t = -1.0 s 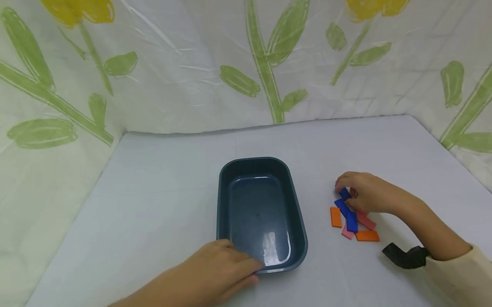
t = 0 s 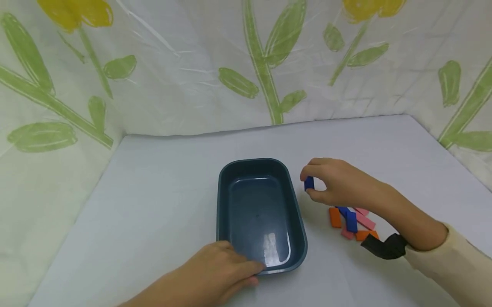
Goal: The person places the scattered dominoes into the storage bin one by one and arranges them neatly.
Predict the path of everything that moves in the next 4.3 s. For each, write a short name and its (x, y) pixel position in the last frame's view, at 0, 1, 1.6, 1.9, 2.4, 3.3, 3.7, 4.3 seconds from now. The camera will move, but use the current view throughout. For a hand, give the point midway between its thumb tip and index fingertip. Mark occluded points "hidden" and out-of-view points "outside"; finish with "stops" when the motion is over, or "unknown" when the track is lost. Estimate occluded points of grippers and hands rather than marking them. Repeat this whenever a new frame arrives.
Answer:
blue domino: (309, 183) (265, 186) hidden hidden hidden hidden (234, 193) (234, 193)
right hand: (304, 189) (261, 190) (248, 187) (246, 186) (241, 193) (229, 196) (235, 195) (289, 194)

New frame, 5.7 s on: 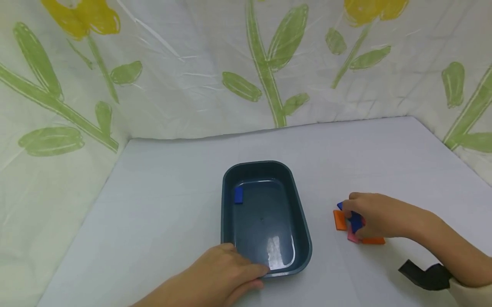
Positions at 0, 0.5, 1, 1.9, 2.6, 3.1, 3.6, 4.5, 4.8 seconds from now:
blue domino: (356, 223) (336, 209) (313, 196) (277, 193) (256, 192) hidden hidden (246, 195) (246, 195)
right hand: (347, 232) (328, 218) (306, 205) (273, 198) (254, 195) (248, 200) (243, 201) (250, 200) (265, 199)

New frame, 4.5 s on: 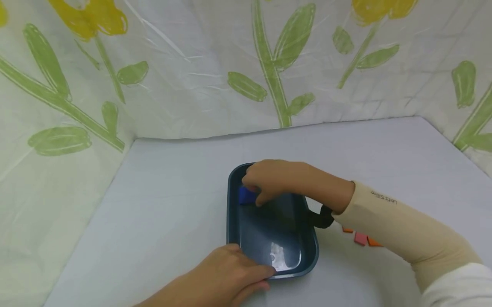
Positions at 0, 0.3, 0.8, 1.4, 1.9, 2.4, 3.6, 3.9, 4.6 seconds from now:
blue domino: (355, 214) (355, 214) (355, 214) (356, 215) (357, 215) (356, 215) (336, 199) (328, 198) (308, 189)
right hand: (255, 200) (270, 199) (318, 207) (352, 220) (349, 220) (349, 221) (329, 205) (320, 203) (300, 197)

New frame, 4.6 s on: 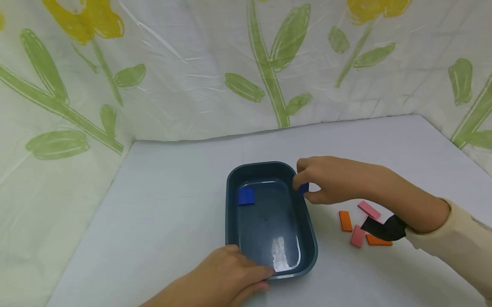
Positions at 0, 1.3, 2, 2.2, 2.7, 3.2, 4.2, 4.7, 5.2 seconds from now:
blue domino: (304, 188) (268, 188) hidden hidden hidden hidden (259, 198) stops
right hand: (298, 197) (266, 192) (259, 189) (253, 191) (246, 192) (246, 197) (249, 196) (284, 193) (325, 211)

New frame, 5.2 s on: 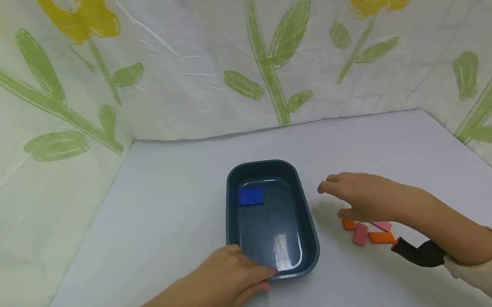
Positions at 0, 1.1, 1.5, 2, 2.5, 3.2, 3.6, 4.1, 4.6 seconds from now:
orange domino: (348, 223) (347, 219) (345, 214) (331, 196) (315, 184) (292, 182) (281, 185) (274, 187) (268, 191)
right hand: (325, 209) (341, 225) (338, 220) (324, 203) (308, 192) (289, 190) (276, 191) (269, 192) (262, 192)

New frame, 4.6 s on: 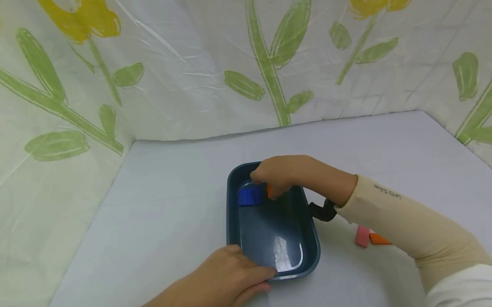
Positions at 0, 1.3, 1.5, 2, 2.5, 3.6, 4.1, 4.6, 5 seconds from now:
right hand: (263, 192) (254, 191) (253, 192) (251, 192) (256, 193) (340, 218) (371, 235) (375, 240) (372, 239)

